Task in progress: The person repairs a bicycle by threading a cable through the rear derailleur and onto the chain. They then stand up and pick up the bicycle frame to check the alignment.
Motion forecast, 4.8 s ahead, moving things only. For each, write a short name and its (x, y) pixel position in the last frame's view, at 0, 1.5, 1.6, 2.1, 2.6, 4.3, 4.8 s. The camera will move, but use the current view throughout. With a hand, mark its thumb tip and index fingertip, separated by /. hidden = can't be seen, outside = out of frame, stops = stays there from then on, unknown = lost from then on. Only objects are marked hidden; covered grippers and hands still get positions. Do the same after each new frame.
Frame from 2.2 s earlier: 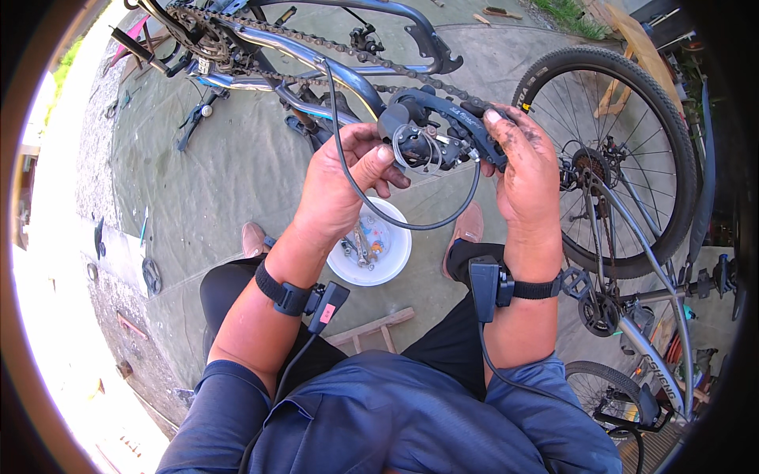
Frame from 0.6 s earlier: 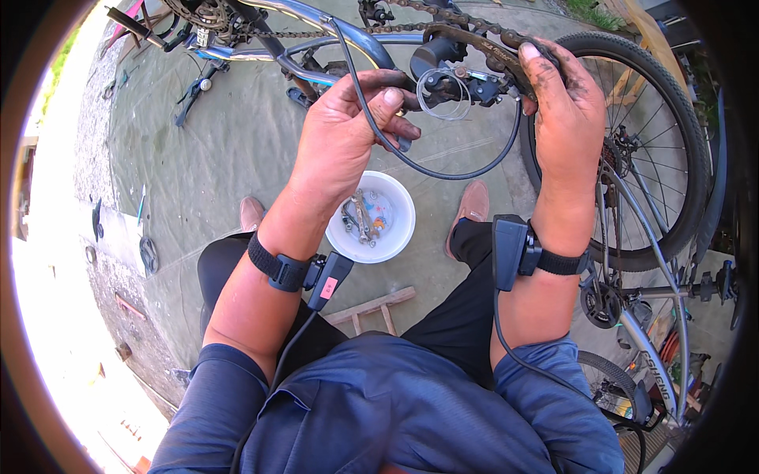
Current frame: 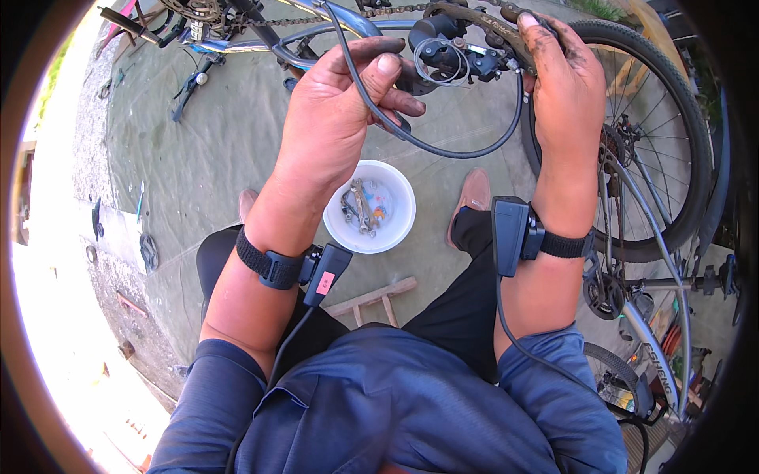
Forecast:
black rear derailleur with cable: (465, 50) (452, 65) (448, 66) (439, 65) stops
dirty bicycle chain: (385, 11) (300, 33) (295, 34) outside outside (292, 21) (310, 32)
left hand: (387, 57)/(397, 46) (402, 81)/(392, 46) (412, 94)/(393, 45) (425, 95)/(389, 33) (414, 92)/(384, 34) (422, 93)/(388, 33) (427, 97)/(392, 32)
right hand: (531, 26)/(519, 24) (521, 36)/(508, 33) (518, 36)/(506, 33) (501, 32)/(487, 29) (520, 37)/(508, 34) (506, 31)/(493, 27) (513, 37)/(503, 26)

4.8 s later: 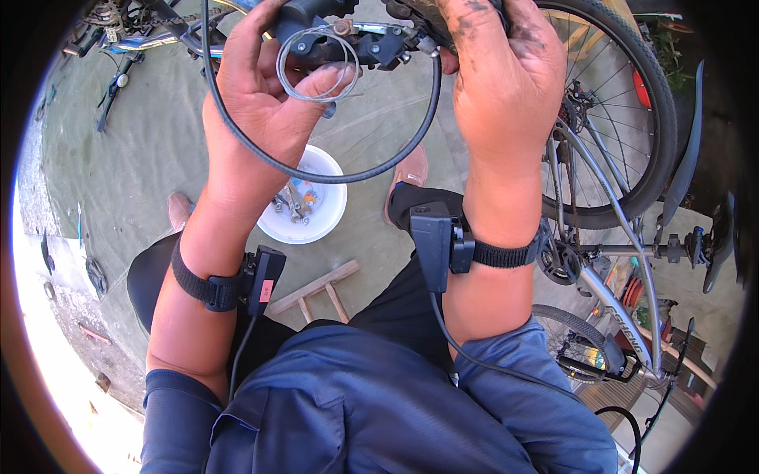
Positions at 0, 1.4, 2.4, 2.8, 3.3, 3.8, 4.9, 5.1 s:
black rear derailleur with cable: (350, 36) (361, 35) (376, 54) (382, 49) (399, 41) (434, 33) (470, 38) (472, 44)
dirty bicycle chain: (178, 20) outside outside outside outside outside outside outside
left hand: (337, 72)/outside (354, 92)/(287, 6) (368, 109)/(327, 16) (377, 96)/(328, 12) (388, 88)/(342, 20) (401, 67)/(363, 19) (441, 136)/(414, 64) (445, 152)/(433, 86)
right hand: outside (462, 6)/outside (467, 21)/(456, 13) (483, 29)/(470, 9) (482, 48)/outside (530, 36)/outside (504, 66)/outside (493, 66)/(454, 11)

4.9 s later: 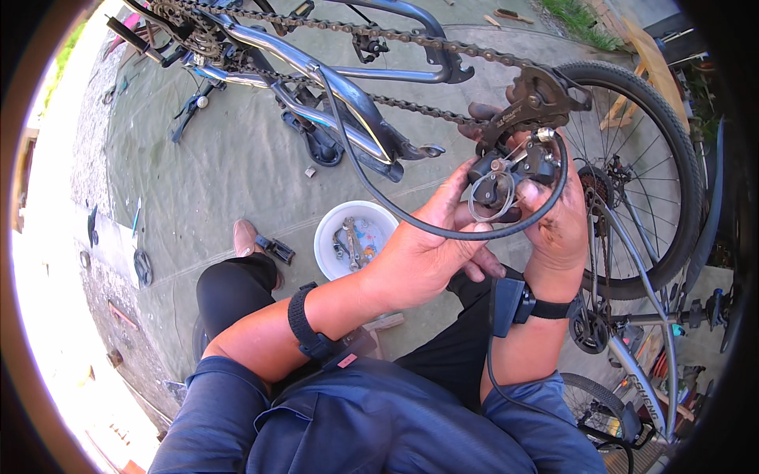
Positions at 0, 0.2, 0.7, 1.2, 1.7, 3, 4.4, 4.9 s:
black rear derailleur with cable: (517, 148) (519, 149) (516, 156) (513, 154) (524, 148) (525, 147) (487, 148) (459, 158)
dirty bicycle chain: (391, 34) (387, 42) (394, 42) (389, 49) (382, 57) (371, 69) (351, 36) (350, 47)
left hand: (489, 225)/(475, 159) (491, 235)/(488, 177) (469, 217)/(462, 174) (474, 213)/(469, 183) (464, 203)/(461, 172) (435, 237)/(404, 100) (423, 154)/(431, 170) (427, 177)/(446, 175)
right hand: (533, 186)/(515, 102) (529, 180)/(508, 116) (530, 184)/(519, 131) (508, 192)/(523, 123) (513, 188)/(524, 126) (523, 176)/(530, 136) (512, 138)/(494, 142) (472, 155)/(466, 141)

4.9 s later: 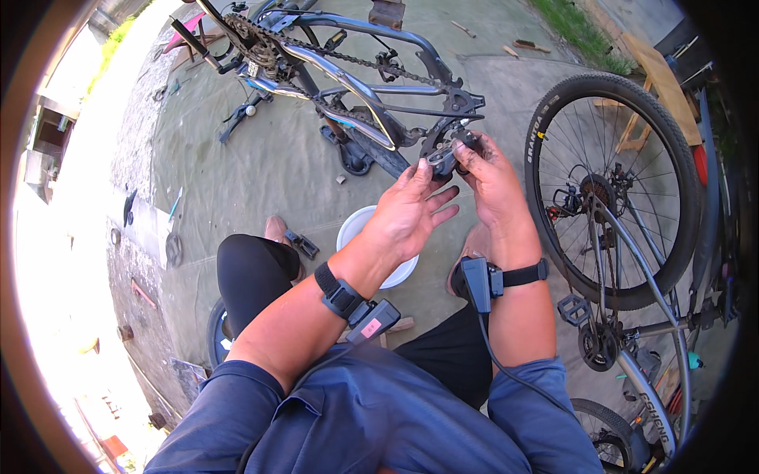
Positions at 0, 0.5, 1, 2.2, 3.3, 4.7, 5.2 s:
black rear derailleur with cable: (451, 148) (440, 154) (427, 163) (439, 170) (436, 124) (414, 149) (412, 150)
dirty bicycle chain: (368, 64) (374, 78) (391, 101) (384, 80) (377, 42) (355, 75) (358, 77)
left hand: (423, 160)/(442, 164) (412, 165)/(411, 151) (396, 168)/(394, 162) (427, 181)/(427, 179) (417, 133)/(426, 127) (408, 130)/(391, 153) (401, 134)/(391, 150)
right hand: (460, 144)/(457, 136) (484, 147)/(472, 135) (449, 143)/(452, 135) (472, 150)/(473, 138) (488, 101)/(487, 87) (444, 144)/(446, 136) (444, 152)/(446, 140)

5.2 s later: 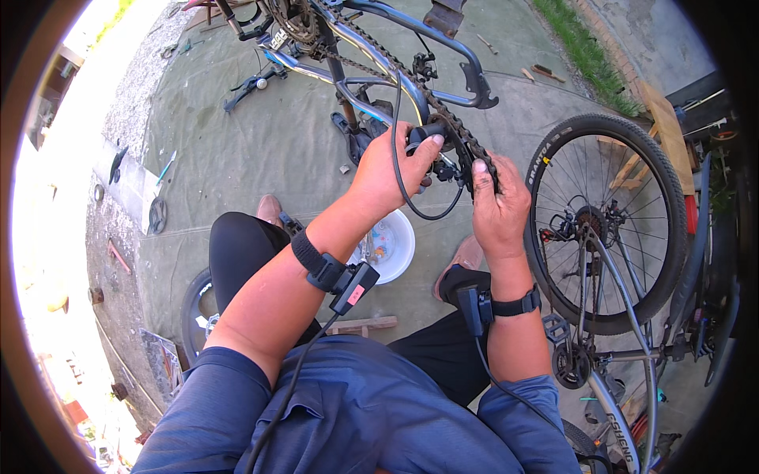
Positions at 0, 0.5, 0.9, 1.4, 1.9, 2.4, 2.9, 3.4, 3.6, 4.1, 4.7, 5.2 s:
black rear derailleur with cable: (446, 156) (445, 153) (442, 151) (441, 150) (448, 149) (456, 146) (465, 143) (468, 143) (469, 141) (469, 141) (469, 138) (473, 133)
dirty bicycle chain: (409, 73) (406, 70) (401, 69) (400, 66) (396, 57) (402, 55) (408, 52) (414, 53) (416, 50) (416, 50) (418, 47) (418, 43)
left hand: (439, 138)/(422, 152) (438, 142)/(421, 152) (438, 147)/(418, 146) (433, 149)/(415, 138) (441, 144)/(424, 136) (450, 138)/(432, 131) (457, 137)/(438, 138) (433, 125)/(437, 133) (422, 108)/(414, 117) (426, 101)/(415, 111) stops
right hand: (479, 165)/(480, 154) (474, 161)/(481, 153) (468, 158)/(478, 142) (455, 139)/(454, 117) (458, 126)/(459, 115) (464, 119)/(466, 112) (470, 116)/(474, 115) (473, 113)/(476, 111) (475, 112)/(478, 109) (474, 116)/(478, 107) (473, 109)/(474, 110) (479, 100)/(473, 100)

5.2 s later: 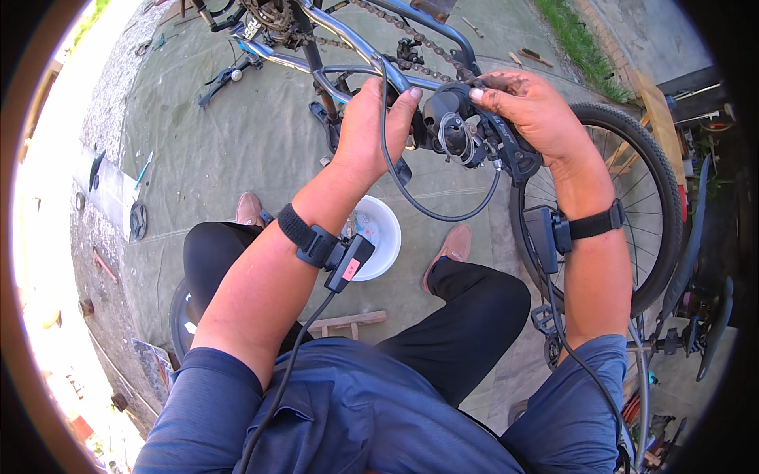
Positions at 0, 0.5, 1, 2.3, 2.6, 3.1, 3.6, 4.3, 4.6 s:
black rear derailleur with cable: (467, 130) (467, 128) (458, 133) (466, 132) (466, 134) (464, 134) (471, 139) (506, 135) (498, 141)
dirty bicycle chain: (406, 30) (403, 29) (396, 35) (396, 37) (399, 40) (396, 39) (405, 37) (445, 30) (434, 41)
left hand: (415, 93)/(406, 100) (415, 92)/(400, 102) (428, 155)/(432, 149) (449, 146)/(451, 149) (450, 147)/(452, 152) (448, 148)/(451, 153) (453, 156)/(457, 156) (500, 162)/(503, 168) (490, 164)/(496, 169)
right hand: (476, 94)/(467, 94) (475, 93)/(463, 93) (471, 96)/(461, 93) (469, 94)/(471, 92) (469, 96)/(472, 91) (467, 95)/(470, 93) (473, 100)/(474, 100) (516, 101)/(504, 90) (501, 113)/(492, 100)

